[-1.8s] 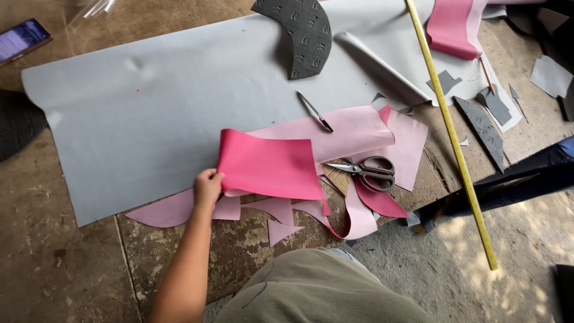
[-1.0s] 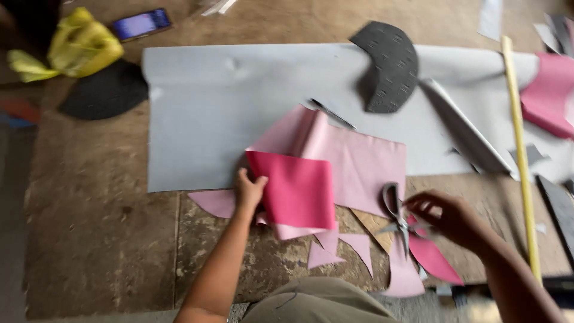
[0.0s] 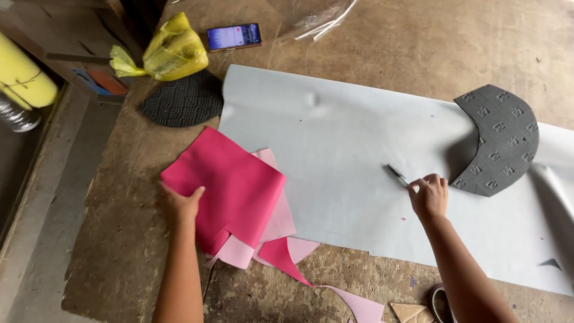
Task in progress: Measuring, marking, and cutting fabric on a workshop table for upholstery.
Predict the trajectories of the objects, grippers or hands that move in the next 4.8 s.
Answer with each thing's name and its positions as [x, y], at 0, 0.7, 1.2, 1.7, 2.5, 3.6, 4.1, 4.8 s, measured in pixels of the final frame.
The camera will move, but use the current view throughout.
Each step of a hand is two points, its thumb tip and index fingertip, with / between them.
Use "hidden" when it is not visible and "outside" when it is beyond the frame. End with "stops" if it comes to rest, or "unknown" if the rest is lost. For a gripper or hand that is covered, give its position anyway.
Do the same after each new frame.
bright pink fabric piece with pale backing: [229, 193] [240, 173] outside [299, 2] stops
black and silver pen: [400, 177] outside outside outside outside outside outside outside
large dark-handled scissors: [439, 303] [439, 303] [439, 303] [439, 303] outside outside outside outside
left hand: [204, 188]/[161, 183] [253, 176]/[241, 158] [349, 102]/[335, 105] [346, 256]/[352, 246] [446, 309]/[427, 281] outside [533, 322]/[523, 311] outside
right hand: [408, 187]/[414, 183] [474, 315]/[477, 308] outside outside outside outside outside outside

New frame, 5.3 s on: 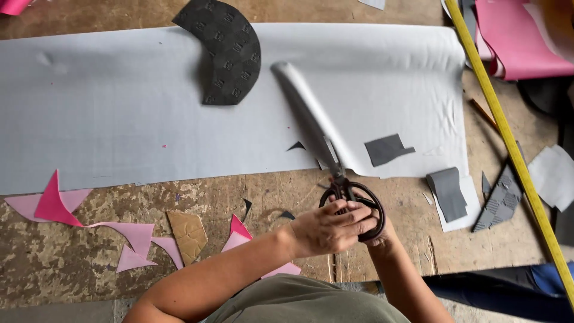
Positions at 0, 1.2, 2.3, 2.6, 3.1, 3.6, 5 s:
black and silver pen: hidden [480, 56] hidden hidden [543, 229] [551, 195] [395, 136]
large dark-handled scissors: [345, 188] [484, 53] hidden hidden [530, 221] [510, 204] hidden
large light gray fabric sheet: [224, 112] [239, 126] [250, 157] [249, 164] [240, 160] [240, 160] [242, 197]
curved dark embossed template: [231, 49] [428, 25] [514, 119] stops
left hand: [351, 220]/[361, 227] [234, 172]/[234, 172] [193, 270]/[190, 254] [130, 263]/[119, 261] unknown
right hand: [346, 185]/[352, 168] [473, 55]/[485, 46] unknown

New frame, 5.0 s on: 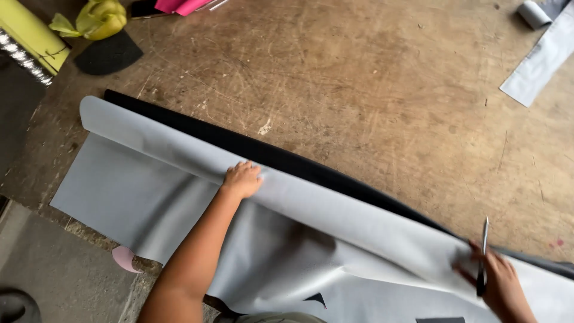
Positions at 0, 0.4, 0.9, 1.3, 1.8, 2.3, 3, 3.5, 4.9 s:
black and silver pen: [483, 256] [490, 283] [485, 280] [570, 118] outside outside outside hidden hidden
long yellow ruler: outside outside outside outside outside outside outside outside [289, 295]
large light gray fabric sheet: [287, 233] [281, 248] [308, 243] [337, 151] [350, 134] [353, 148] [336, 142] [311, 179] [277, 176]
left hand: [257, 175]/[258, 170] [215, 207]/[231, 181] [204, 182]/[213, 168] unknown
right hand: [457, 274]/[467, 251] [451, 301]/[475, 279] [473, 291]/[481, 284] [522, 135]/[569, 118] outside outside outside outside outside

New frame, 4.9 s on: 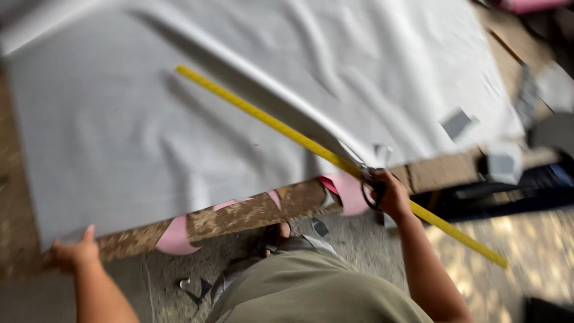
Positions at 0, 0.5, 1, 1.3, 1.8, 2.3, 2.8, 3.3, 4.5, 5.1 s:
black and silver pen: hidden [368, 157] [329, 170] [303, 180] [290, 146] [431, 145] [468, 151] [469, 158] [440, 111] [300, 146]
large dark-handled scissors: [370, 179] [344, 157] [286, 184] [272, 185] [263, 157] [425, 132] [463, 139] [459, 149] [425, 111] [402, 116]
long yellow ruler: [341, 164] [331, 152] [287, 172] [265, 166] [247, 138] [226, 121] [226, 121] [226, 121] [226, 121] [249, 137]
large light gray fabric sheet: [260, 99] [248, 101] [234, 100] [211, 105] [223, 109] [246, 94] [266, 86] [270, 95] [278, 85] [238, 104]
left hand: [91, 221]/[58, 238] [83, 213]/[55, 225] [84, 212]/[58, 214] [25, 203]/[12, 213] [38, 209]/[25, 215] [79, 218]/[84, 232] [151, 205]/[147, 217] [154, 213]/[154, 221] [157, 225]/[150, 231] [49, 228]/[30, 239]
right hand: [375, 185]/[378, 176] [354, 178]/[359, 163] [301, 198]/[307, 182] [291, 201]/[294, 187] [279, 163]/[279, 156] [430, 135]/[427, 134] [450, 145]/[474, 147] [450, 147]/[481, 154] [421, 115]/[431, 110] [290, 163]/[292, 150]

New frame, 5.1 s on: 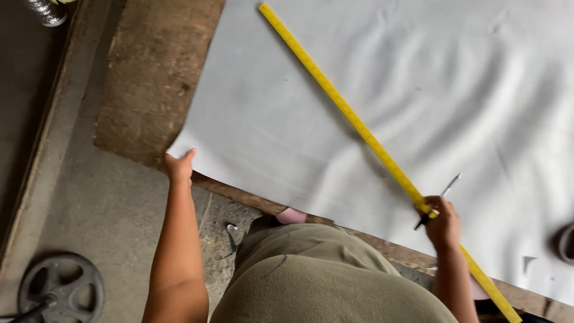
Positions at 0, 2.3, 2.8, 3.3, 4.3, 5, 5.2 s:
black and silver pen: [438, 202] [492, 264] [477, 259] [486, 194] [509, 152] [525, 141] [522, 143]
long yellow ruler: [390, 164] [321, 192] [335, 199] [365, 133] [357, 101] [366, 99] [369, 98]
large light gray fabric sheet: [395, 126] [366, 113] stops
left hand: [192, 148]/[176, 148] [173, 140]/[145, 133] [177, 144]/[153, 131] [207, 66]/[188, 44] [212, 43]/[179, 16] [248, 45]/[243, 17] [310, 84]/[317, 64]
right hand: [414, 210]/[426, 201] [474, 250]/[467, 247] [467, 244]/[469, 238] [472, 177]/[482, 170] [491, 138]/[493, 136] [503, 136]/[498, 140] [503, 137]/[497, 139]

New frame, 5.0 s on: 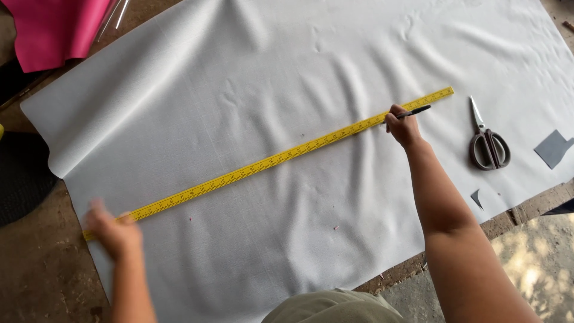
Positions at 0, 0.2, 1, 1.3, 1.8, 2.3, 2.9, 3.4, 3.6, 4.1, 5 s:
black and silver pen: [405, 114] [405, 120] outside outside outside outside outside [417, 218] [385, 193] [424, 238] outside
long yellow ruler: [269, 162] [271, 161] [411, 305] [409, 317] outside [414, 322] outside [403, 299] [402, 296] [398, 286] [371, 244]
left hand: [126, 215]/[99, 200] [214, 195]/[205, 177] [384, 262]/[385, 236] [382, 245]/[375, 214] [381, 244]/[371, 217] [383, 245]/[371, 212] [383, 249]/[371, 217] [382, 250]/[369, 218] [383, 252]/[370, 219] [378, 233]/[363, 205] [366, 221]/[354, 188]
right hand: [389, 119]/[388, 125] [390, 124]/[387, 128] outside outside outside outside outside [386, 218]/[388, 213] [364, 198]/[364, 196] [421, 220]/[419, 214] [409, 321]/outside

